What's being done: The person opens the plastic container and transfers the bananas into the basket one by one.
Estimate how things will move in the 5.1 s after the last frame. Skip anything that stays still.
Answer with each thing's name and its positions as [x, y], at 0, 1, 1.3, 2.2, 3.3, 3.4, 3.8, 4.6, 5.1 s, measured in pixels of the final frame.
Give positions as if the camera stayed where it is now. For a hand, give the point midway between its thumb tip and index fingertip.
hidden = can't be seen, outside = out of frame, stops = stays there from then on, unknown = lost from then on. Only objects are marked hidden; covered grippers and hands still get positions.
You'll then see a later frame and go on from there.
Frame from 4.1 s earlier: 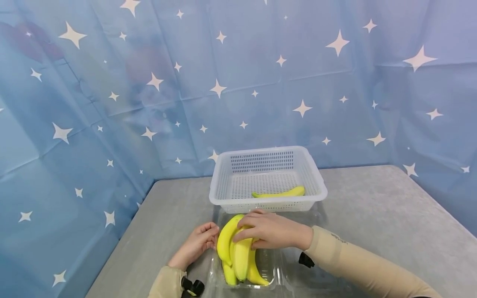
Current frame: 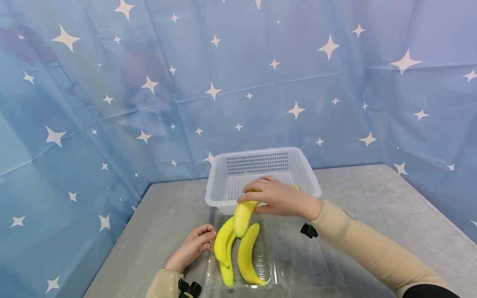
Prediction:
yellow banana: [245, 208] [252, 195] [253, 192] [258, 181] [262, 171] [262, 171] [265, 168] [265, 164] [262, 165]
right hand: [252, 209] [259, 197] [261, 193] [264, 184] [268, 174] [269, 173] [272, 171] [271, 166] [268, 167]

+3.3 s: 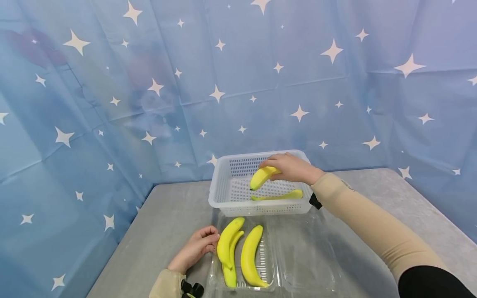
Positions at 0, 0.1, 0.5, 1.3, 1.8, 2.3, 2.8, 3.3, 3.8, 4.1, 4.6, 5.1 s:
yellow banana: [265, 173] [266, 173] [269, 170] [268, 166] [265, 167] [266, 167] [265, 168] [269, 172] [269, 176] [272, 181] [274, 190] [275, 192]
right hand: [271, 176] [272, 175] [275, 173] [274, 168] [271, 169] [272, 169] [271, 171] [274, 175] [273, 179] [274, 183] [275, 191] [277, 192]

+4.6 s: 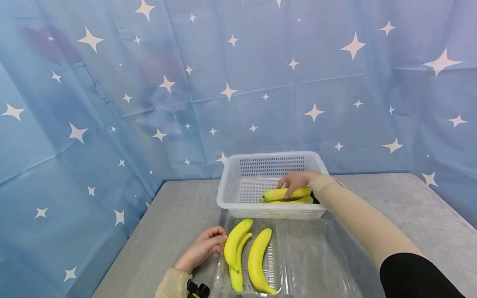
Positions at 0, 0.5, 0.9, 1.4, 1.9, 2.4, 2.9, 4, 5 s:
right hand: [286, 193] [288, 194] [289, 191] [289, 179] [287, 174] [274, 202] [263, 243] [260, 262] [260, 266]

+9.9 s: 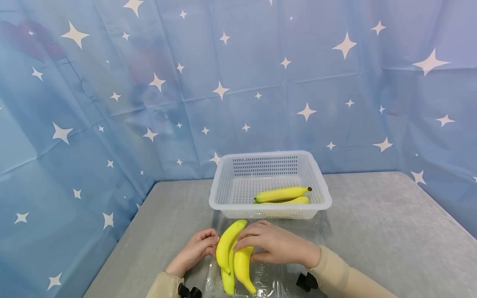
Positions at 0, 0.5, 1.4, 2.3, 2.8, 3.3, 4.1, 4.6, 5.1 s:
yellow banana: [241, 257] [242, 256] [241, 256] [240, 254] [242, 250] [240, 245] [240, 237] [241, 231] [243, 222]
right hand: [248, 257] [249, 254] [248, 255] [246, 252] [249, 248] [247, 243] [248, 236] [249, 231] [251, 221]

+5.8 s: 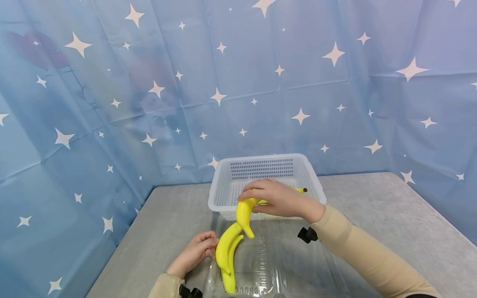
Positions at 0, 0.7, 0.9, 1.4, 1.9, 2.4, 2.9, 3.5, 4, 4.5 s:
yellow banana: [244, 207] [247, 197] [248, 194] [251, 185] [254, 177] [254, 170] [259, 169] [263, 170] [264, 170] [269, 172]
right hand: [252, 206] [254, 198] [256, 194] [259, 186] [260, 178] [260, 173] [264, 172] [269, 172] stops

